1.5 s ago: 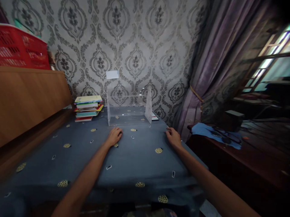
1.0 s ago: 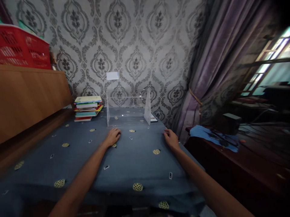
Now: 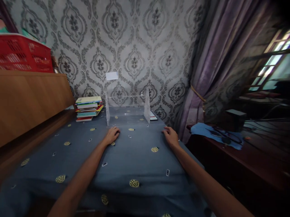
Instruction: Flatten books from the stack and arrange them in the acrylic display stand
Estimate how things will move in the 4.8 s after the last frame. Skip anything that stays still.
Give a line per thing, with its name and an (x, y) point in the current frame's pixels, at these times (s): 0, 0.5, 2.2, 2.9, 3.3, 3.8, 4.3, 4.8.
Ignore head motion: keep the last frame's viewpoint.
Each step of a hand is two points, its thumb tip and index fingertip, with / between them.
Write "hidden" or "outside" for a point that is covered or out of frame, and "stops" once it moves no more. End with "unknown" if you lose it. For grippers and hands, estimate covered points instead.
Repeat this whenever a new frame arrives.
left hand: (118, 133)/(120, 134) (118, 133)/(120, 134) (110, 126)/(108, 120) (112, 125)/(109, 121) (112, 126)/(109, 121) (104, 121)/(106, 117) (104, 100)/(99, 98) (103, 100)/(99, 101)
right hand: (164, 131)/(162, 128) (164, 131)/(163, 128) (151, 125)/(150, 120) stops

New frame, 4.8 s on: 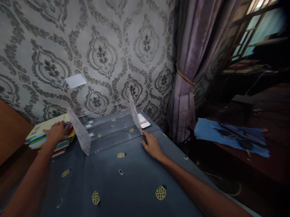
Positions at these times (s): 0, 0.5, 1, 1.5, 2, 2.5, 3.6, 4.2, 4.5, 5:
cream-colored thin book: (48, 125) (48, 125) (49, 125) (47, 126) (46, 128) (46, 127) (46, 127) (44, 130) (43, 132) (42, 136)
left hand: (69, 123)/(65, 124) (67, 125)/(62, 125) (70, 123)/(65, 121) (65, 127)/(61, 128) (63, 128)/(59, 127) (62, 144)/(54, 140) (60, 130)/(58, 127) (55, 135)/(56, 127) (50, 144)/(53, 132) (54, 144)/(52, 132)

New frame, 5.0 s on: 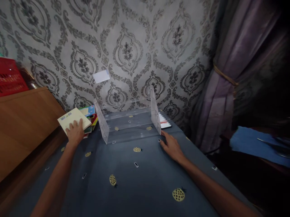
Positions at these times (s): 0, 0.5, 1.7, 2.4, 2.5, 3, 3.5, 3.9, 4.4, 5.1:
cream-colored thin book: (75, 121) (75, 128) (78, 139) (83, 156) (83, 160) (87, 162) (96, 162) (104, 162) (121, 168) (147, 181)
left hand: (83, 128)/(81, 119) (85, 139)/(81, 126) (94, 147)/(87, 140) (73, 143)/(70, 146) (73, 148)/(72, 153) (74, 154)/(73, 157) (81, 160)/(80, 159) (89, 160)/(89, 160) (105, 160)/(106, 155) (129, 153)/(133, 149)
right hand: (161, 140)/(159, 131) (161, 140)/(159, 131) (160, 140)/(159, 131) (161, 140)/(159, 131) (161, 140)/(159, 131) (160, 140)/(159, 131) (160, 140)/(159, 131) (160, 140)/(158, 132) (159, 141)/(156, 137) (155, 144)/(151, 143)

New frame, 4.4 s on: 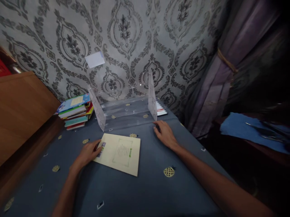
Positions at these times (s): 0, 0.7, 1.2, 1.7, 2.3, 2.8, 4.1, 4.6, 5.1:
cream-colored thin book: (118, 153) (142, 162) (152, 160) (154, 159) (154, 158) (153, 158) (154, 152) stops
left hand: (102, 146)/(103, 141) (125, 139)/(130, 135) (139, 133)/(143, 131) (135, 131)/(139, 130) (136, 133)/(139, 131) (135, 135)/(139, 134) (137, 144)/(137, 138) (139, 139)/(140, 134) (139, 140)/(141, 134)
right hand: (155, 127)/(152, 124) (151, 130)/(147, 129) (151, 130)/(148, 130) (153, 130)/(149, 128) (154, 130)/(150, 128) (155, 133)/(150, 129) (159, 135)/(153, 130) (151, 135)/(145, 131) (141, 137)/(135, 131)

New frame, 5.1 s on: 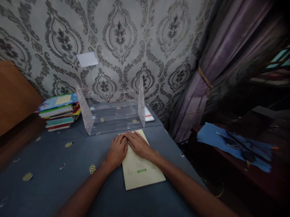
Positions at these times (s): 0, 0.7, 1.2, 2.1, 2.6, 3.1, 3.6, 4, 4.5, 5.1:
cream-colored thin book: (139, 158) (138, 157) (138, 157) (137, 157) (137, 157) (138, 156) (137, 157) (133, 157) (130, 156) (134, 152)
left hand: (126, 144)/(128, 138) (127, 142)/(130, 136) (126, 141)/(130, 136) (147, 149)/(148, 140) (155, 161)/(155, 150) (162, 185)/(161, 163) (161, 184)/(161, 167) (161, 192)/(153, 177) (150, 199)/(152, 178) (153, 177)/(150, 156)
right hand: (128, 141)/(122, 135) (130, 141)/(126, 133) (143, 136)/(137, 130) (145, 130)/(140, 125) (145, 132)/(140, 127) (145, 132)/(140, 127) (146, 133)/(140, 128) (147, 132)/(143, 128) (146, 133)/(142, 130) (146, 133)/(141, 130)

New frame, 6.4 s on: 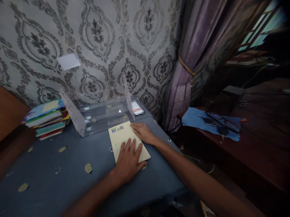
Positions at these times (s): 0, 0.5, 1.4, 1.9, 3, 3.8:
left hand: (147, 162)/(142, 144) (146, 160)/(141, 144) (115, 132)/(117, 128) stops
right hand: (133, 130)/(129, 126) (135, 132)/(130, 128) (135, 132)/(130, 129) (135, 133)/(129, 129) (137, 138)/(132, 137) (141, 145)/(136, 146)

